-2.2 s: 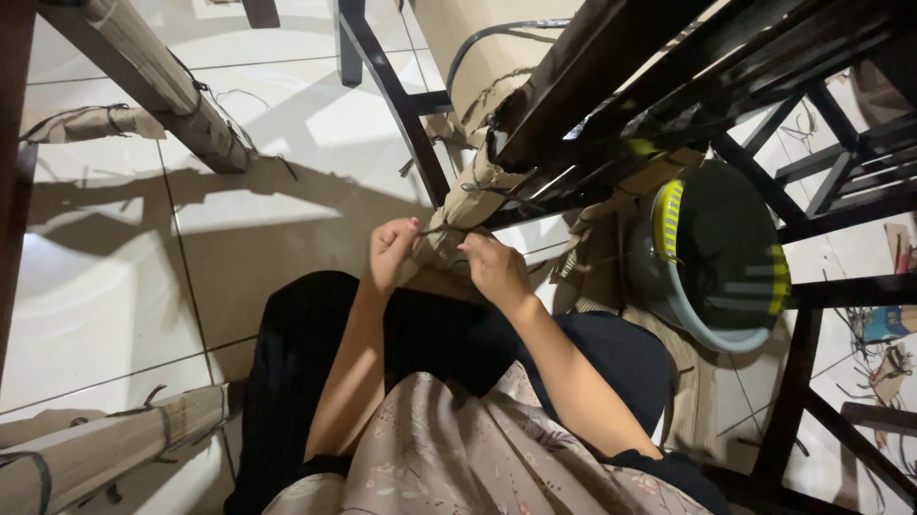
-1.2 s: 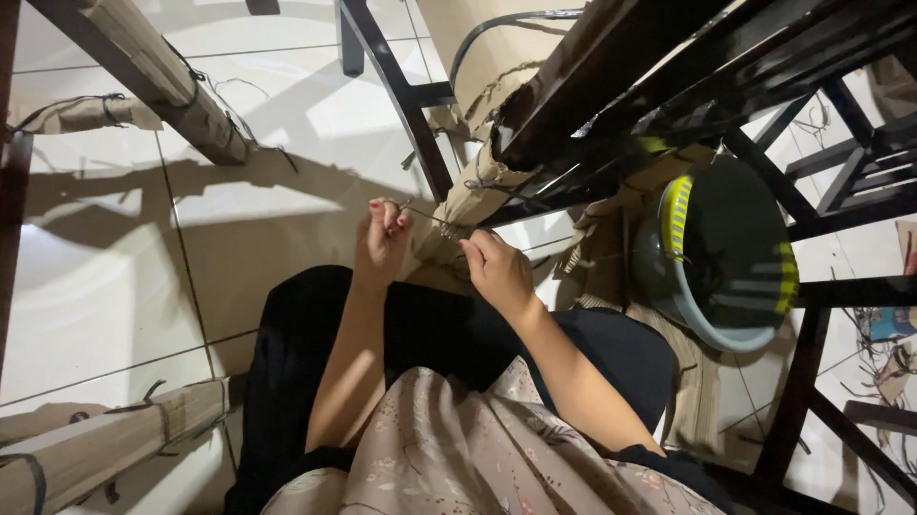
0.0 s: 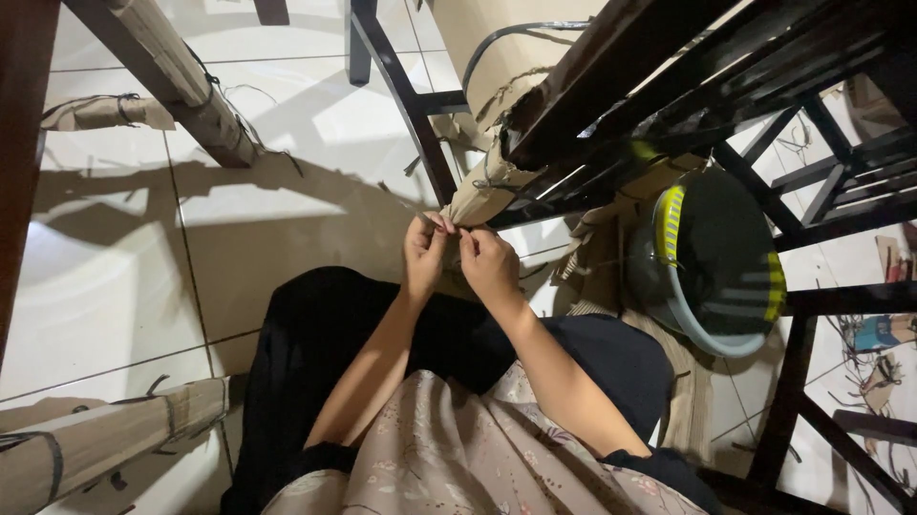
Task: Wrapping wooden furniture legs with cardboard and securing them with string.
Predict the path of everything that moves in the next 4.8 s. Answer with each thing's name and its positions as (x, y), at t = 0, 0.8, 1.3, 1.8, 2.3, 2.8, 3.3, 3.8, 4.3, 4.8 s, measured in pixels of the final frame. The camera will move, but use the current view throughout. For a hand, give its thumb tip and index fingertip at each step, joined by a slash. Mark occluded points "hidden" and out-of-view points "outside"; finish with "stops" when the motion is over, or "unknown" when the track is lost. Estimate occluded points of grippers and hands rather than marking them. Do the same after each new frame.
left hand: (443, 221)/(444, 226) (455, 248)/(461, 239) (461, 233)/(457, 238) (451, 232)/(450, 234) (452, 253)/(460, 234) (456, 237)/(452, 220) (455, 240)/(449, 229) (447, 236)/(437, 232) (436, 218)/(421, 221) (463, 316)/(457, 290)
right hand: (464, 235)/(471, 249) (438, 244)/(436, 250) (466, 241)/(462, 234) (462, 244)/(459, 240) (466, 241)/(462, 240) (462, 242)/(461, 236) (470, 243)/(464, 235) (470, 253)/(465, 248) (461, 268)/(462, 277) (524, 325)/(521, 323)

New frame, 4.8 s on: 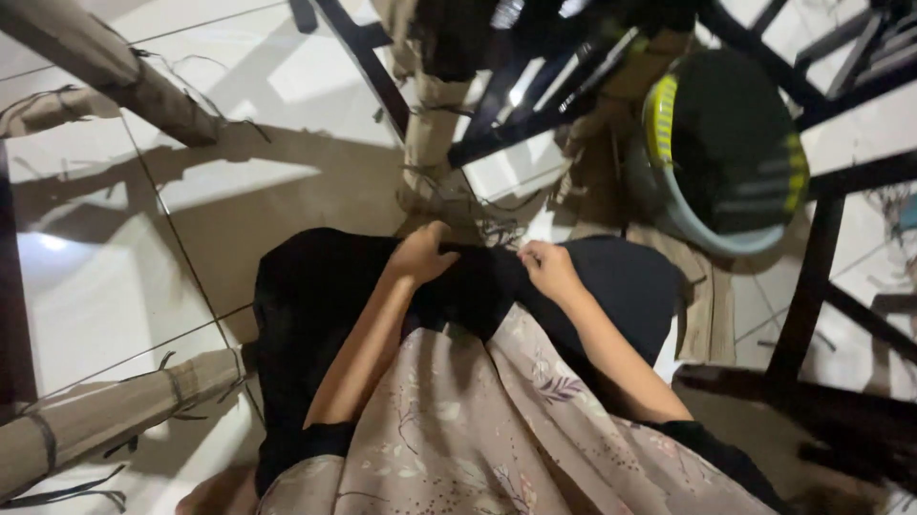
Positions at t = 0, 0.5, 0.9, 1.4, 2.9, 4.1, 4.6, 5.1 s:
black plastic string: hidden hidden hidden (502, 209) (464, 235) (457, 227) (502, 198) (477, 197)
left hand: (455, 255)/(447, 231) (469, 284)/(470, 261) (472, 282)/(472, 263) (472, 278)/(471, 260) (459, 238)/(462, 241) (443, 214)/(437, 224) (398, 190)/(395, 190) (393, 175)/(386, 166)
right hand: (522, 255)/(518, 254) (507, 266)/(508, 266) (510, 228)/(505, 227) (502, 204)/(503, 196) (462, 242)/(465, 221) (472, 232)/(472, 227) (526, 211)/(526, 215) (480, 189)/(480, 193)

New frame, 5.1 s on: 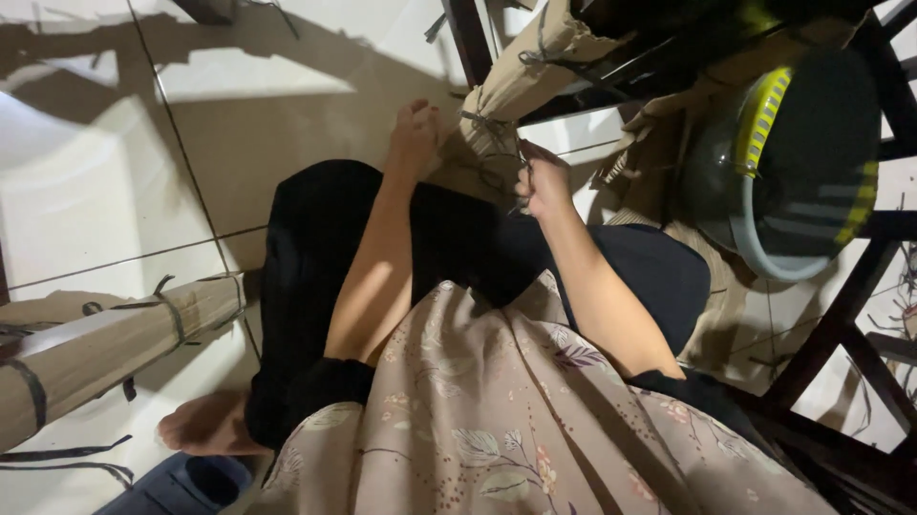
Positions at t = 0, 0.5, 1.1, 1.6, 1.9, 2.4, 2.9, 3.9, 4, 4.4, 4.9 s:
black plastic string: (517, 154) (499, 145) (484, 159) (485, 170) (487, 171) (486, 171) (476, 153) (469, 149) (467, 148) (470, 158) (463, 164)
left hand: (434, 112)/(426, 98) (426, 99)/(435, 83) (448, 164)/(448, 164) (472, 176)/(463, 184) (483, 173)/(481, 173) (475, 173)/(489, 170) (470, 157)/(472, 159) (456, 133)/(451, 136) (454, 133)/(449, 123) (452, 142)/(444, 155) (447, 165)/(458, 162)
right hand: (523, 146)/(522, 151) (515, 141)/(517, 151) (498, 175)/(496, 171) (494, 186)/(491, 191) (495, 191)/(495, 206) (476, 191)/(472, 188) (480, 168)/(481, 156) (479, 165)/(473, 167) (480, 167)/(473, 168) (486, 175)/(473, 172) (475, 170)/(462, 161)

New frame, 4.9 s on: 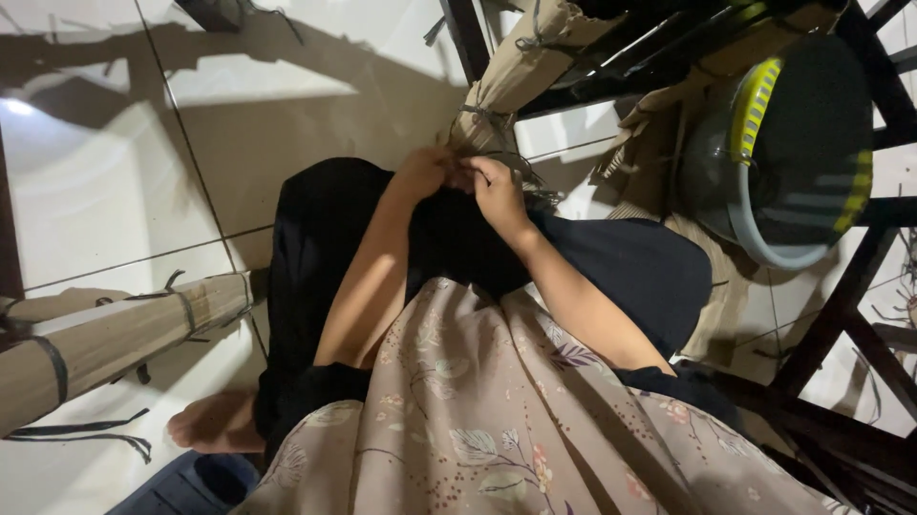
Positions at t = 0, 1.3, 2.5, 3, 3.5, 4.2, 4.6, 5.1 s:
black plastic string: (464, 163) (474, 152) stops
left hand: (449, 165)/(459, 161) (446, 143)/(453, 143) (478, 148)/(474, 149) (479, 151)/(471, 150) (477, 154)/(470, 149) (475, 159)/(473, 152) (482, 145)/(467, 150) (466, 151)/(470, 149)
right hand: (476, 168)/(463, 159) (496, 143)/(498, 140) (470, 169)/(472, 163) (472, 176)/(473, 167) (495, 161)/(491, 161) (479, 148)/(482, 158) (480, 156)/(479, 155) (491, 159)/(485, 159)

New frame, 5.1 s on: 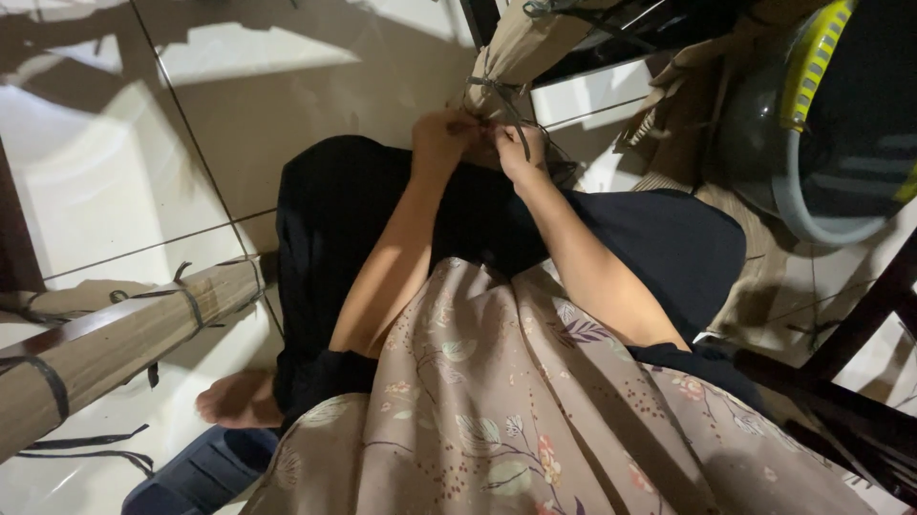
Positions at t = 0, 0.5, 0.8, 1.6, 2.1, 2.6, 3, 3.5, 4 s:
dark wooden chair with cardboard-covered seat: (595, 23) (595, 23) (595, 23) (595, 23) (595, 23) (595, 23) (595, 23) (595, 23) outside
left hand: (473, 125)/(478, 122) (486, 128)/(480, 136) (477, 122)/(474, 118) (488, 176)/(489, 170) (490, 182)/(497, 176) (542, 179)/(549, 177) (492, 136)/(510, 133) (483, 106)/(460, 66) (475, 96)/(473, 86)
right hand: (502, 130)/(496, 130) (501, 125)/(492, 134) (515, 126)/(516, 133) (528, 180)/(533, 155) (562, 146)/(566, 150) (624, 163)/(633, 144) (598, 161)/(595, 148) (554, 138)/(573, 109) (475, 57)/(522, 41)

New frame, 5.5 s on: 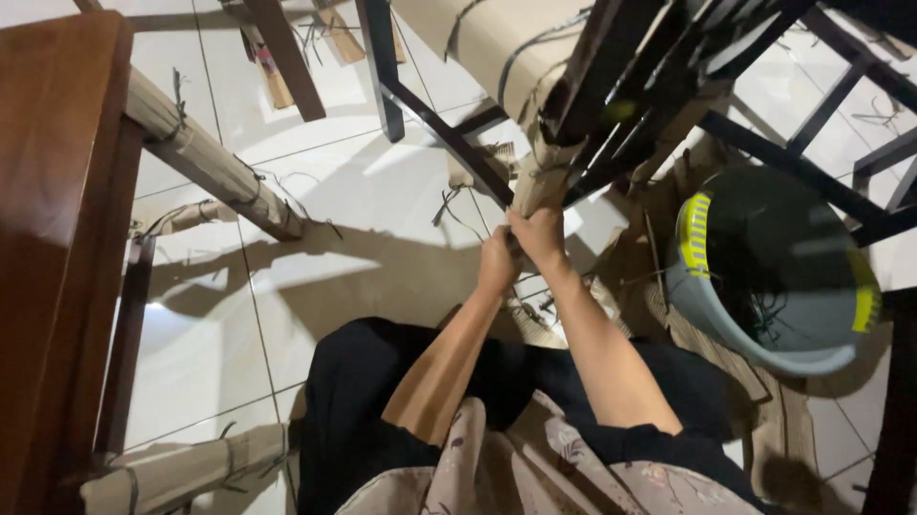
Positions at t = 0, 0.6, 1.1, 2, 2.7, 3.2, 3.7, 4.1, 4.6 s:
dark wooden chair with cardboard-covered seat: (573, 72) (570, 44) (574, 58) (561, 59) (500, 137) (450, 145) (423, 170) stops
left hand: (518, 255)/(512, 230) (523, 249)/(514, 240) (509, 257)/(510, 243) (457, 207)/(461, 196) (463, 269)/(464, 263) (501, 314)/(486, 255) (532, 369)/(544, 340) (597, 361)/(619, 349) (634, 329)/(618, 300)
right hand: (514, 219)/(532, 202) (518, 228)/(536, 206) (560, 259)/(562, 237) (559, 256)/(601, 242) (598, 272)/(625, 249) (575, 253)/(612, 230) (583, 349)/(590, 334) (673, 334)/(685, 328) (684, 324)/(686, 328)

